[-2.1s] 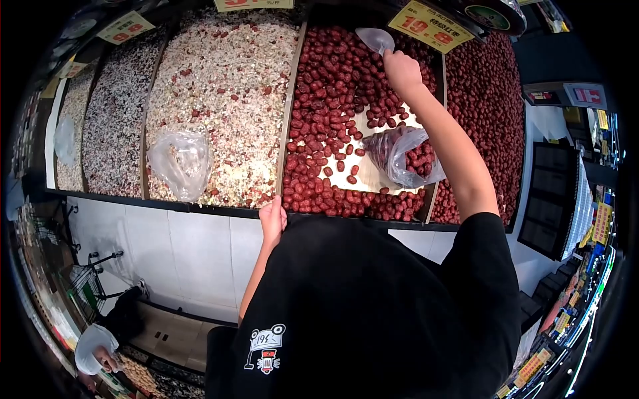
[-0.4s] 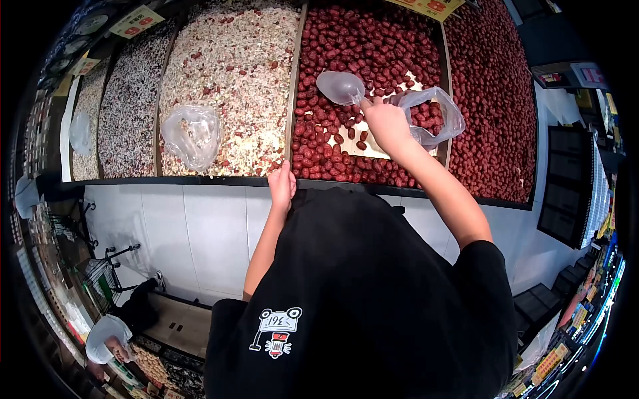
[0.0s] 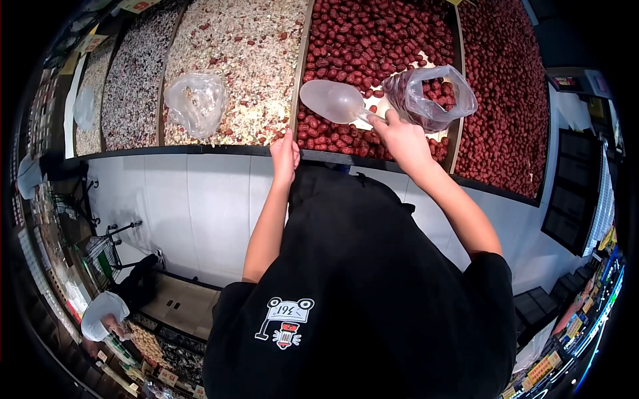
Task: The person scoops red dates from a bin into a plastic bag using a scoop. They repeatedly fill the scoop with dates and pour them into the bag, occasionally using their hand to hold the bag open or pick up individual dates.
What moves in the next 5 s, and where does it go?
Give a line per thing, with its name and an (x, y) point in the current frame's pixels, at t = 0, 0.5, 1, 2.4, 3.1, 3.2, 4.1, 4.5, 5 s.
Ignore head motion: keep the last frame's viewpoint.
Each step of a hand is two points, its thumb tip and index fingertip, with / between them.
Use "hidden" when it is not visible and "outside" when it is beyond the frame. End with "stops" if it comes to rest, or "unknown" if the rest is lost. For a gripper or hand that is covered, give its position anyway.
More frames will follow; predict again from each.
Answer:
translucent plastic scoop: (335, 103) (397, 131) (397, 139) (381, 93) (385, 108) (382, 108) (375, 107) (384, 102) (484, 103)
red date: hidden hidden hidden hidden hidden hidden (363, 89) (370, 73) (477, 83)
right hand: (389, 131)/(378, 117) (433, 163)/(427, 148) (424, 174)/(422, 167) (402, 141)/(395, 131) (394, 148)/(401, 138) (392, 145)/(396, 136) (397, 148)/(392, 139) (414, 156)/(406, 144) (479, 159)/(488, 148)

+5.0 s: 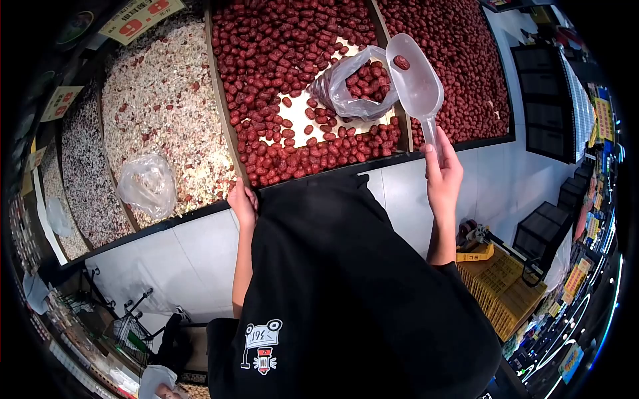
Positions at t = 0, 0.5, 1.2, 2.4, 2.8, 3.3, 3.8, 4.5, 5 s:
translucent plastic scoop: (416, 82) (381, 83) (340, 131) (307, 127) (305, 126) (397, 85) (417, 81) (421, 37) (420, 34)
clear plastic bag of red dates: (355, 85) (355, 85) (355, 85) (355, 85) (355, 85) (355, 85) (355, 85) (369, 85) (366, 97)
red date: hidden hidden hidden (283, 116) (279, 112) (374, 51) hidden hidden hidden
left hand: (237, 177)/(246, 195) (236, 178)/(246, 195) (237, 178)/(247, 196) (236, 177)/(248, 196) (236, 178)/(248, 196) (238, 178)/(246, 196) (244, 176)/(252, 194) (358, 95)/(350, 101) (331, 100)/(339, 105)
right hand: (428, 146)/(435, 128) (401, 160)/(412, 136) (369, 168)/(372, 152) (351, 157)/(346, 149) (355, 158)/(348, 150) (425, 154)/(429, 136) (420, 155)/(438, 139) (394, 82)/(400, 84) (402, 88)/(404, 89)

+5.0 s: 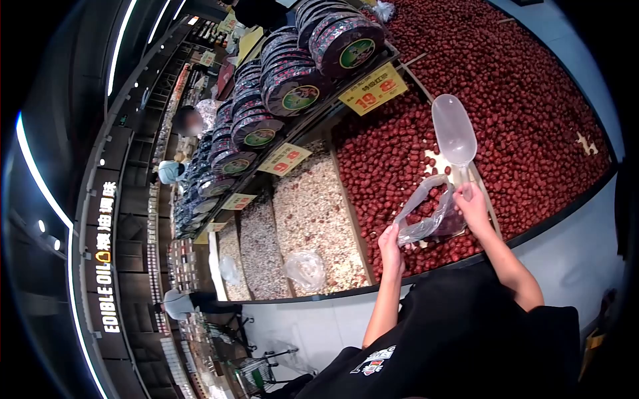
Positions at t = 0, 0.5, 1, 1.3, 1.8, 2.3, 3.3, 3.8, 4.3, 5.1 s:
translucent plastic scoop: (454, 134) (474, 192) (471, 208) (459, 193) (441, 170) (459, 173) (441, 191) (455, 184) (425, 164) (446, 168)
clear plastic bag of red dates: (430, 210) (416, 221) (418, 221) (420, 221) (424, 208) (426, 203) (423, 201) (423, 219) (426, 215) (422, 213)
left hand: (395, 224)/(403, 225) (382, 233)/(388, 237) (399, 246)/(399, 249) (410, 251)/(410, 250) (429, 235)/(424, 234) (434, 234)/(428, 235) (417, 229)/(419, 235) (411, 262)/(405, 268) (410, 256)/(407, 256) (410, 241)/(413, 250)
right hand: (455, 194)/(459, 193) (480, 235)/(481, 229) (478, 241)/(487, 231) (472, 215)/(476, 209) (452, 194)/(458, 186) (474, 206)/(479, 196) (459, 233)/(464, 220) (473, 207)/(478, 200) (441, 183)/(445, 175) (465, 194)/(469, 186)

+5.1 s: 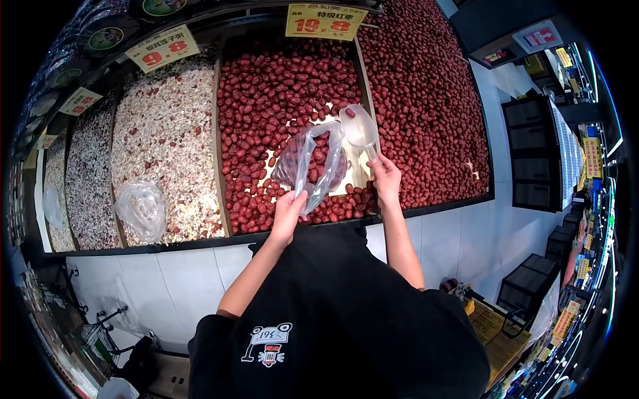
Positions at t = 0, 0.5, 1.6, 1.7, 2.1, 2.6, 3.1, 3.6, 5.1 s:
translucent plastic scoop: (359, 128) (364, 129) (357, 136) (367, 133) (361, 156) (354, 133) (349, 133) (346, 128) (360, 143)
left hand: (304, 192)/(305, 203) (296, 174)/(294, 176) (293, 175)/(290, 172) (294, 176)/(291, 173) (287, 191)/(286, 190) (238, 281)/(233, 266) outside/(221, 374) outside/(228, 370) (284, 164)/(285, 162)
right hand: (373, 160)/(375, 154) (382, 176)/(384, 166) (378, 199)/(387, 186) (383, 196)/(391, 184) (382, 185)/(381, 175) (374, 162)/(374, 155) (362, 160)/(359, 159) (360, 152)/(356, 152) (383, 197)/(388, 183)

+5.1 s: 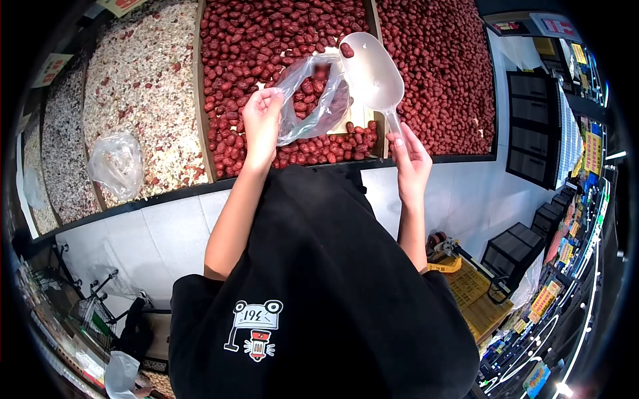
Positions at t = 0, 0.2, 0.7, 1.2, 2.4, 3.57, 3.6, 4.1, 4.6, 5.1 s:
translucent plastic scoop: (373, 75) (363, 83) (375, 79) (376, 102) (368, 69) (375, 84) (374, 86) (421, 57) (363, 28) (412, 66)
red date: (346, 50) (333, 63) hidden hidden hidden hidden hidden hidden hidden hidden
red date: hidden hidden hidden hidden (363, 51) (348, 68) (348, 70) hidden hidden hidden
left hand: (280, 93)/(281, 92) (274, 93)/(276, 91) (260, 91)/(263, 89) (256, 98)/(254, 90) (345, 85)/(333, 92) (277, 53)/(275, 54) (277, 51)/(276, 52) (304, 49)/(303, 48) (314, 62)/(310, 57) (260, 115)/(264, 113)
right hand: (397, 139)/(402, 124) (391, 150)/(399, 132) (394, 150)/(407, 133) (391, 139)/(392, 132) (378, 106)/(376, 100) (418, 161)/(420, 141) (418, 161)/(420, 141) (392, 130)/(389, 110) (345, 101)/(356, 101) (374, 103)/(376, 103)

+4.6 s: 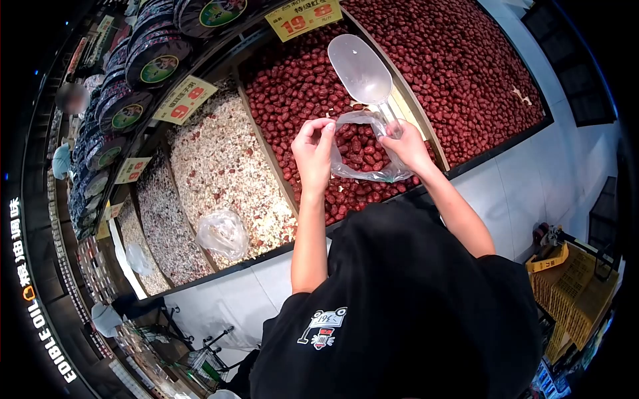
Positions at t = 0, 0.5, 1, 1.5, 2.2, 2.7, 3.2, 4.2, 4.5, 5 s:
translucent plastic scoop: (361, 73) (417, 80) (406, 88) (374, 70) (356, 72) (377, 98) (394, 89) (384, 101) (385, 96) (400, 103)
clear plastic bag of red dates: (367, 148) (363, 147) (371, 153) (360, 139) (358, 129) (360, 130) (367, 130) (373, 128) (368, 132) (367, 133)
left hand: (332, 125)/(329, 121) (321, 173)/(324, 171) (325, 164)/(325, 179) (336, 152)/(324, 146) (352, 133)/(337, 117) (387, 174)/(384, 168) (394, 163)/(386, 166) (373, 179)/(362, 176) (351, 181)/(346, 183) (353, 178)/(350, 177)
right hand: (380, 138)/(390, 134) (405, 129)/(407, 127) (410, 127)/(412, 128) (390, 131)/(400, 128) (400, 112)/(414, 116) (417, 111)/(427, 102) (443, 99)/(446, 96) (412, 111)/(409, 107) (420, 110)/(415, 106) (426, 112)/(424, 106)

